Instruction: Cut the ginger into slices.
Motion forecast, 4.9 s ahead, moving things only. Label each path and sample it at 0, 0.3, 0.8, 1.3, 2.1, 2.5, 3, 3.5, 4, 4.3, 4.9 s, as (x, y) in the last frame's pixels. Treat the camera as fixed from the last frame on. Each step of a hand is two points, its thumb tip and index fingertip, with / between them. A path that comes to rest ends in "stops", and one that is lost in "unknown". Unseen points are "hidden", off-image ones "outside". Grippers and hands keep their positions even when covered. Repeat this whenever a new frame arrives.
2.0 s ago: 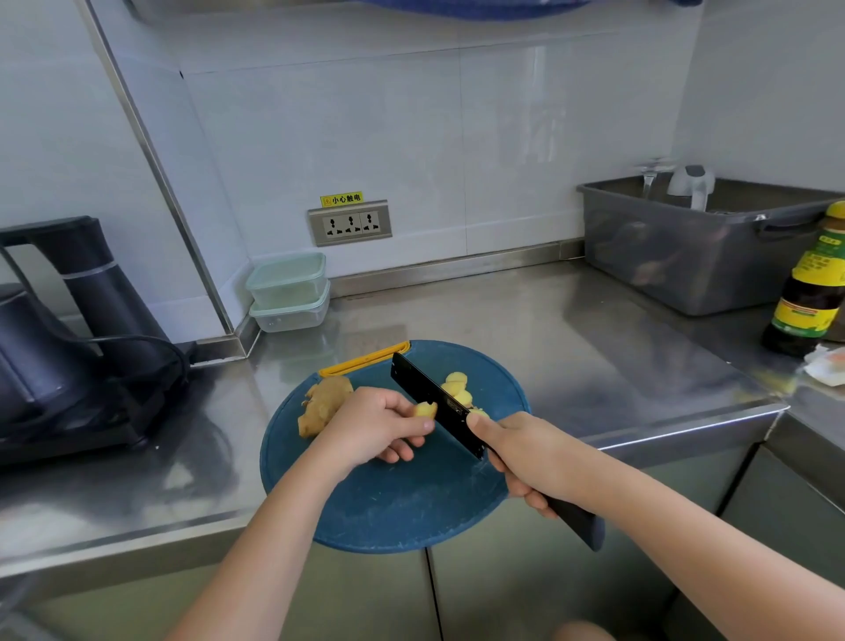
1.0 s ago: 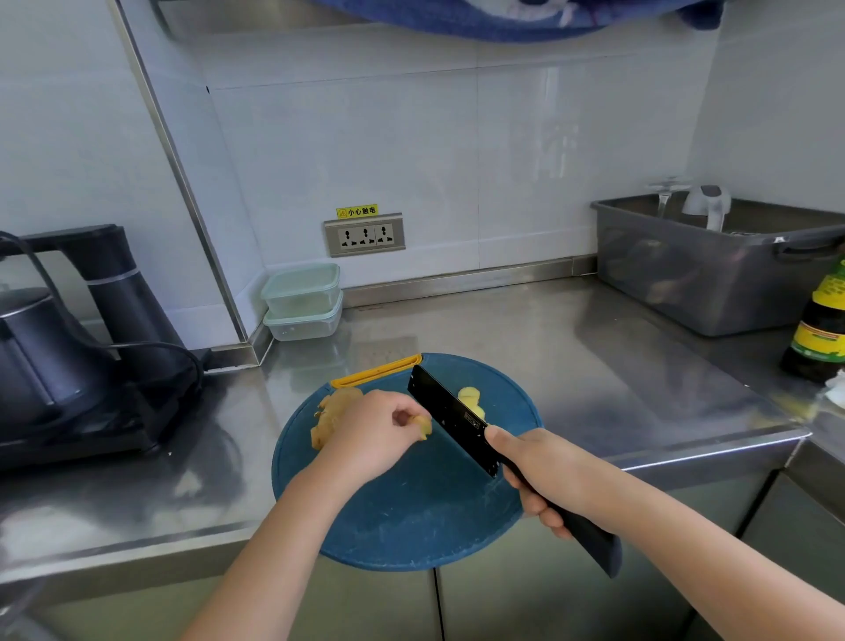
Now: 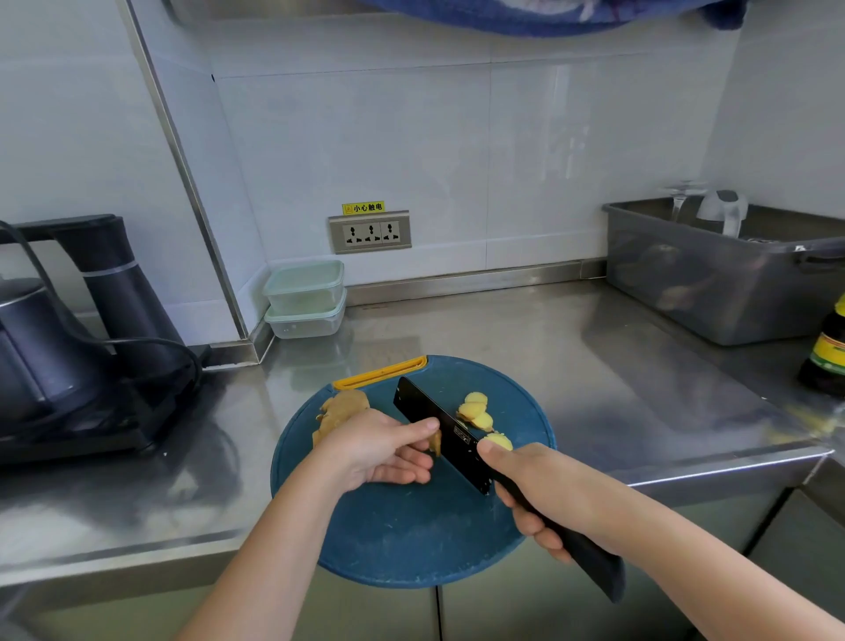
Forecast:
black kitchen knife: (494, 476) (490, 459) (486, 442) (483, 459) (491, 456) (487, 454) (488, 452) (487, 454) (485, 450) (482, 455) (464, 431)
left hand: (442, 423)/(431, 449) (442, 424)/(433, 454) (443, 424)/(433, 453) (418, 416)/(425, 444) (446, 427)/(441, 447) (449, 431)/(442, 453) (445, 429)/(444, 456) (446, 439)/(443, 459) stops
right hand: (477, 442)/(509, 500) (478, 425)/(505, 486) (473, 405)/(497, 467) (468, 429)/(498, 480) (473, 423)/(500, 480) (474, 422)/(497, 479) (475, 416)/(498, 474) (473, 418)/(495, 474) (474, 417)/(494, 473) (465, 423)/(485, 474) (453, 405)/(471, 451)

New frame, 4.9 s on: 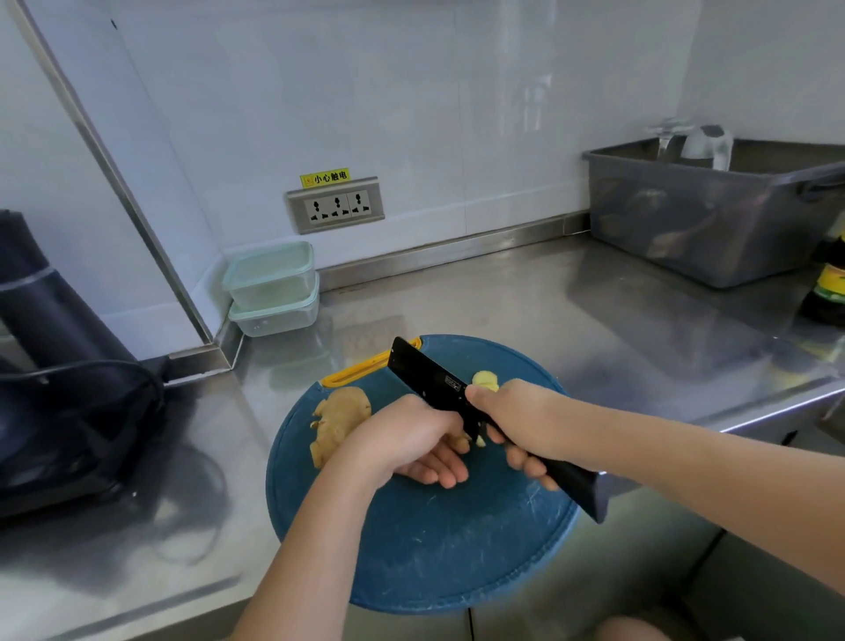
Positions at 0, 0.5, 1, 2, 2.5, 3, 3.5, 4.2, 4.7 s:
black kitchen knife: (486, 418) (515, 414) (530, 406) (585, 374) (601, 420) (570, 443) (507, 467) (518, 455) (524, 477)
small ginger piece: (461, 440) (455, 434) (440, 447) (430, 423) (492, 382) hidden hidden hidden hidden
large ginger root: (339, 422) (339, 422) (339, 422) (339, 422) (339, 422) (342, 415) (409, 457) (427, 468) (436, 473)
left hand: (461, 429)/(466, 451) (449, 425)/(452, 447) (436, 436)/(440, 430) (440, 419)/(432, 398) (473, 369)/(455, 346) (377, 442)/(333, 386) (450, 471)/(396, 426) (462, 470)/(440, 407) (467, 484)/(446, 430)
right hand: (469, 390)/(497, 438) (497, 379)/(530, 435) (514, 375)/(544, 432) (568, 341)/(597, 403) (582, 385)/(622, 447) (545, 407)/(589, 466) (484, 430)/(524, 488) (498, 431)/(530, 488) (494, 433)/(537, 497)

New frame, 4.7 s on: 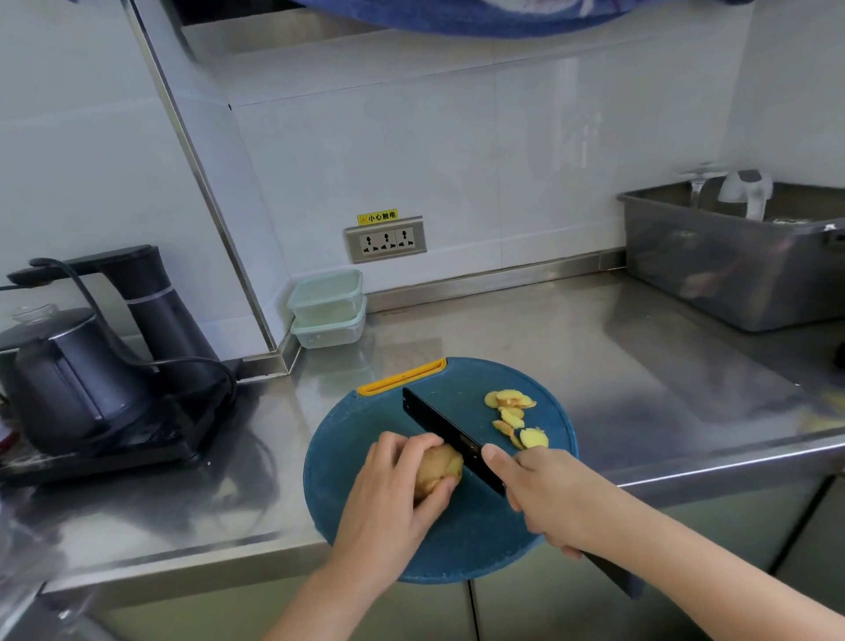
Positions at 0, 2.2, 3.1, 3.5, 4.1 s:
black kitchen knife: (506, 482) (471, 475) (496, 470) (501, 472) (483, 474)
left hand: (457, 482)/(448, 437) (457, 478)/(434, 444) (457, 478)/(449, 443) (458, 486)/(446, 452) (450, 488)/(438, 455)
right hand: (483, 443)/(517, 501) (464, 446)/(484, 482) (480, 434)/(507, 497) (487, 435)/(518, 499) (466, 438)/(495, 497)

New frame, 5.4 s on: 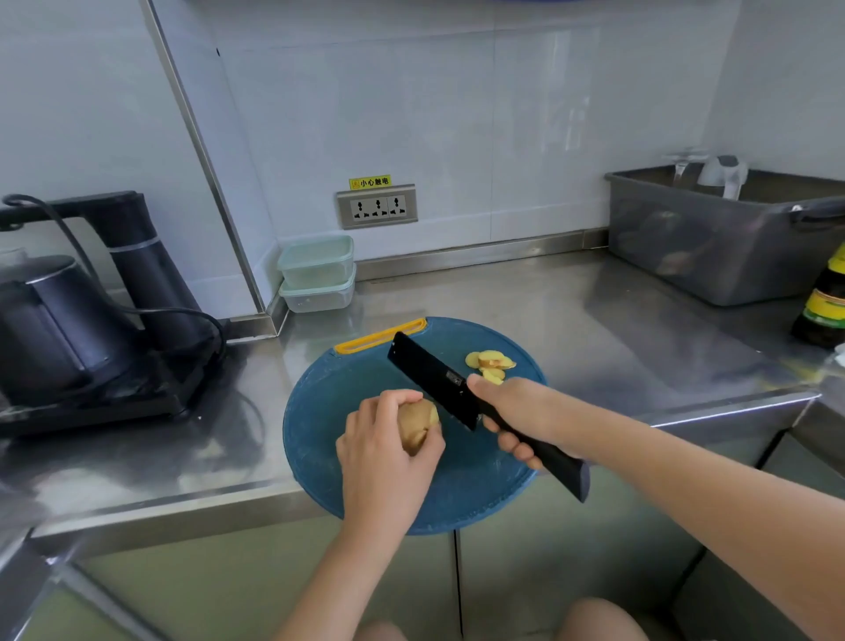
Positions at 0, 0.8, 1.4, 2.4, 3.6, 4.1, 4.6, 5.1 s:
black kitchen knife: (481, 408) (495, 374) (487, 412) (491, 422) (448, 401) (473, 426) (444, 407) (470, 427)
left hand: (436, 425)/(419, 398) (436, 414)/(416, 389) (443, 432)/(418, 404) (443, 431)/(428, 405) (437, 424)/(422, 402) (437, 420)/(422, 398) (424, 413)/(413, 390) (425, 424)/(417, 388)
right hand: (467, 379)/(491, 425) (479, 380)/(486, 371) (468, 402)/(495, 435) (474, 387)/(501, 445) (431, 370)/(450, 411) (454, 389)/(478, 436) (426, 373)/(448, 415) (454, 393)/(482, 443)

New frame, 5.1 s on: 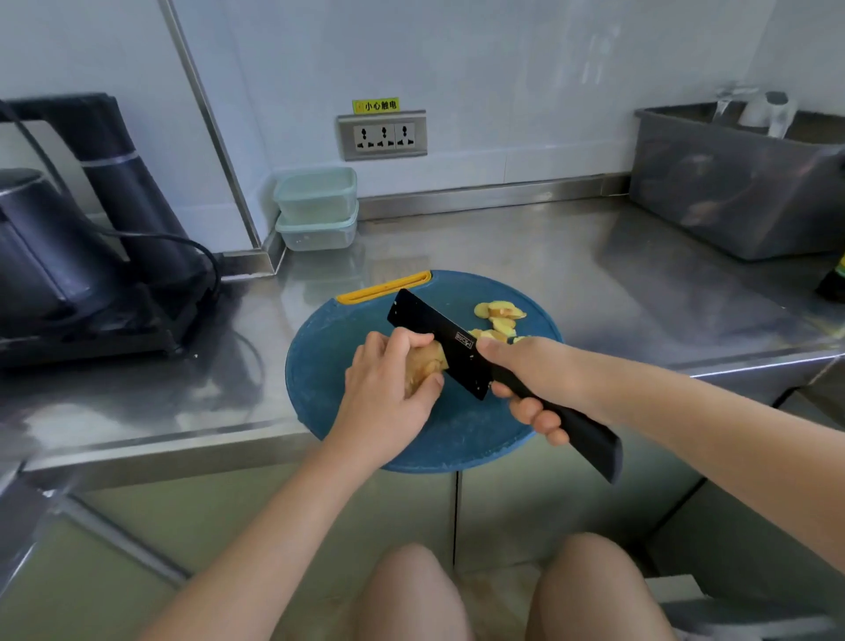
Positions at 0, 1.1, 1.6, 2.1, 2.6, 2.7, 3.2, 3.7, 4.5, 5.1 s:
black kitchen knife: (491, 374) (458, 363) (436, 352) (467, 370) (497, 337) (496, 332) (486, 346) (489, 338) (486, 331) (488, 343)
large ginger root: (421, 365) (414, 364) (408, 361) (405, 353) (409, 354) (409, 354) (417, 363) stops
left hand: (441, 369)/(433, 332) (433, 364)/(428, 333) (428, 358)/(423, 330) (421, 351)/(412, 323) (428, 353)/(417, 322) (428, 354)/(418, 321) (435, 370)/(431, 332) (435, 372)/(442, 330) (437, 371)/(436, 336) (440, 376)/(440, 339)
right hand: (474, 338)/(503, 390) (447, 331)/(472, 381) (421, 317)/(442, 368) (455, 339)/(482, 388) (468, 334)/(476, 312) (472, 335)/(475, 318) (465, 314)/(481, 351) (475, 303)/(485, 350) (469, 295)/(479, 340) (470, 312)/(488, 358)

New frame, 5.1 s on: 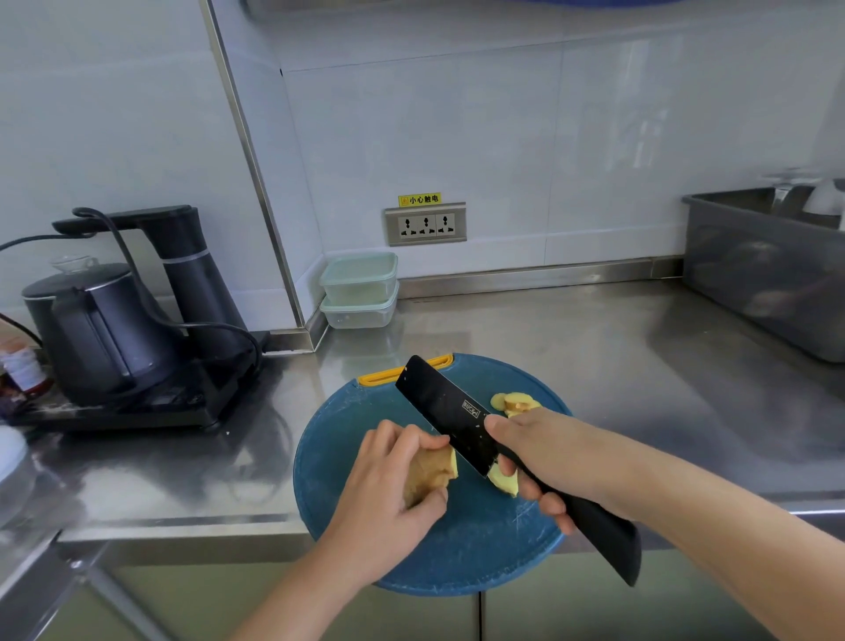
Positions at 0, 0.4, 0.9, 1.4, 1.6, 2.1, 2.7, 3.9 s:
black kitchen knife: (502, 455) (495, 448) (484, 450) (490, 462) (472, 448) (497, 481) (486, 485) (511, 547)
left hand: (451, 485)/(454, 442) (447, 485)/(449, 444) (447, 479)/(445, 441) (445, 475)/(444, 438) (444, 474)/(443, 440) (445, 478)/(443, 441) (444, 484)/(441, 445) (443, 473)/(434, 437)
right hand: (484, 418)/(501, 472) (479, 415)/(502, 464) (467, 419)/(490, 464) (473, 427)/(494, 477) (460, 419)/(477, 465) (481, 452)/(505, 502) (477, 460)/(491, 511) (503, 520)/(520, 577)

